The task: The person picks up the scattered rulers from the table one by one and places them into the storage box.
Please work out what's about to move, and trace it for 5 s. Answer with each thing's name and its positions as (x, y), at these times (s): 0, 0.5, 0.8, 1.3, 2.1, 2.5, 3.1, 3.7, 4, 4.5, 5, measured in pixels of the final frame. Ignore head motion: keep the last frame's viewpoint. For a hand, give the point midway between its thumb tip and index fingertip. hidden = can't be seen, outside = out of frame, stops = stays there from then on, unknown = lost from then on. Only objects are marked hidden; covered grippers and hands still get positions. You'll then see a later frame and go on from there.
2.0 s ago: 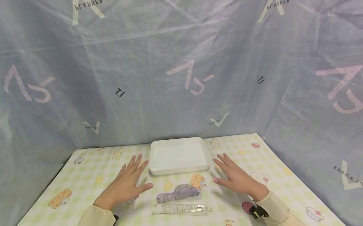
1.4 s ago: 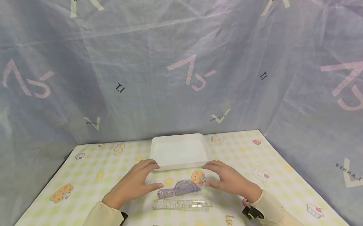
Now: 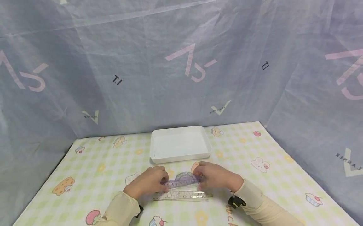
clear protractor with blue markings: (185, 177) (182, 176) (182, 176) (180, 176) (176, 178) (178, 181) (179, 182) (180, 183) (180, 179) (180, 173) (179, 169)
left hand: (169, 188) (169, 187) (171, 187) (172, 187) (175, 179) (176, 180) (177, 183) (179, 183) (179, 179) (177, 172) (176, 170)
right hand: (196, 183) (197, 184) (197, 184) (195, 182) (192, 183) (182, 184) (181, 186) (181, 185) (182, 178) (183, 174) (183, 169)

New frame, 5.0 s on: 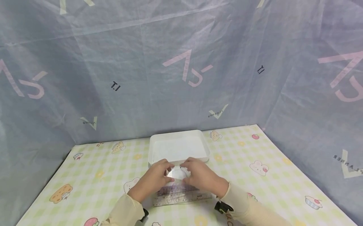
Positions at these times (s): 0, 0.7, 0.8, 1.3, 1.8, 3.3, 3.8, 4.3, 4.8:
clear protractor with blue markings: (178, 173) (174, 153) (173, 154) (174, 158) stops
left hand: (175, 175) (171, 154) (171, 156) (171, 160) (171, 157) (173, 185) (178, 194) (178, 196) (177, 193)
right hand: (182, 173) (178, 153) (178, 155) (178, 157) (177, 156) (191, 179) (193, 189) (192, 191) (190, 193)

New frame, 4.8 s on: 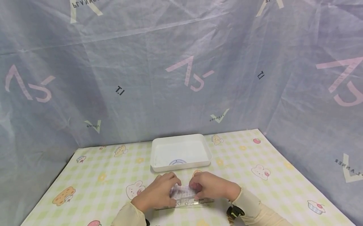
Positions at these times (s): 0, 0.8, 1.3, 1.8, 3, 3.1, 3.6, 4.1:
clear triangular set square: (183, 191) (184, 189) (185, 183) (183, 182) (177, 155) (177, 155) (177, 158) (176, 160)
left hand: (179, 195) (180, 192) (176, 186) (174, 185) (168, 158) stops
right hand: (192, 195) (192, 192) (194, 186) (194, 185) (187, 158) stops

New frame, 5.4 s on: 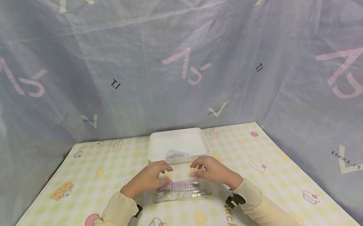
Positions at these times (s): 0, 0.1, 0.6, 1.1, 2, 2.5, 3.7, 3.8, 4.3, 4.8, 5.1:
clear ruler with blue markings: (179, 185) (179, 185) (179, 186) (178, 185) (178, 184) (179, 184) (178, 181) (178, 181) (178, 179) (177, 179) (178, 175)
left hand: (172, 176) (171, 179) (168, 189) (165, 191) (165, 188) (164, 186) (167, 185) (167, 185) (164, 182) (164, 181) (164, 178)
right hand: (192, 172) (192, 173) (193, 188) (193, 189) (194, 187) (193, 189) (195, 183) (195, 182) (194, 179) (194, 181) (194, 175)

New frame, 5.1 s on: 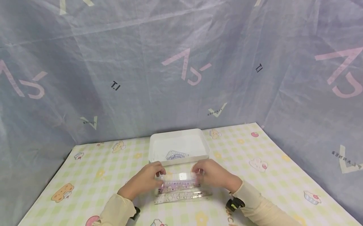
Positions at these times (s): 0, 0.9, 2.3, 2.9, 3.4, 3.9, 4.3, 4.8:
clear ruler with blue markings: (179, 176) (177, 149) (176, 155) stops
left hand: (165, 179) (164, 153) (164, 154) (166, 155) (168, 169) (170, 184) (169, 190) (170, 190)
right hand: (194, 176) (191, 149) (189, 151) (188, 153) (192, 165) (193, 179) (194, 186) (194, 187)

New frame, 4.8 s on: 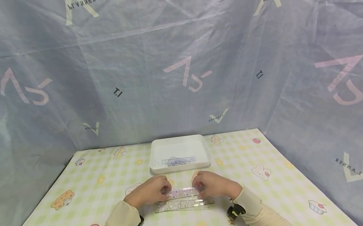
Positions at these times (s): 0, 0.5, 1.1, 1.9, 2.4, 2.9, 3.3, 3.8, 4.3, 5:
clear ruler with faint markings: (181, 191) (181, 190) (181, 188) (181, 181) (180, 176) (180, 170) (179, 164) (178, 156) (179, 160) (179, 161)
left hand: (171, 196) (171, 192) (170, 191) (167, 187) (166, 180) (165, 176) (164, 170) (163, 161) stops
right hand: (195, 194) (196, 194) (199, 189) (197, 182) (198, 176) (197, 171) (195, 164) (192, 156) stops

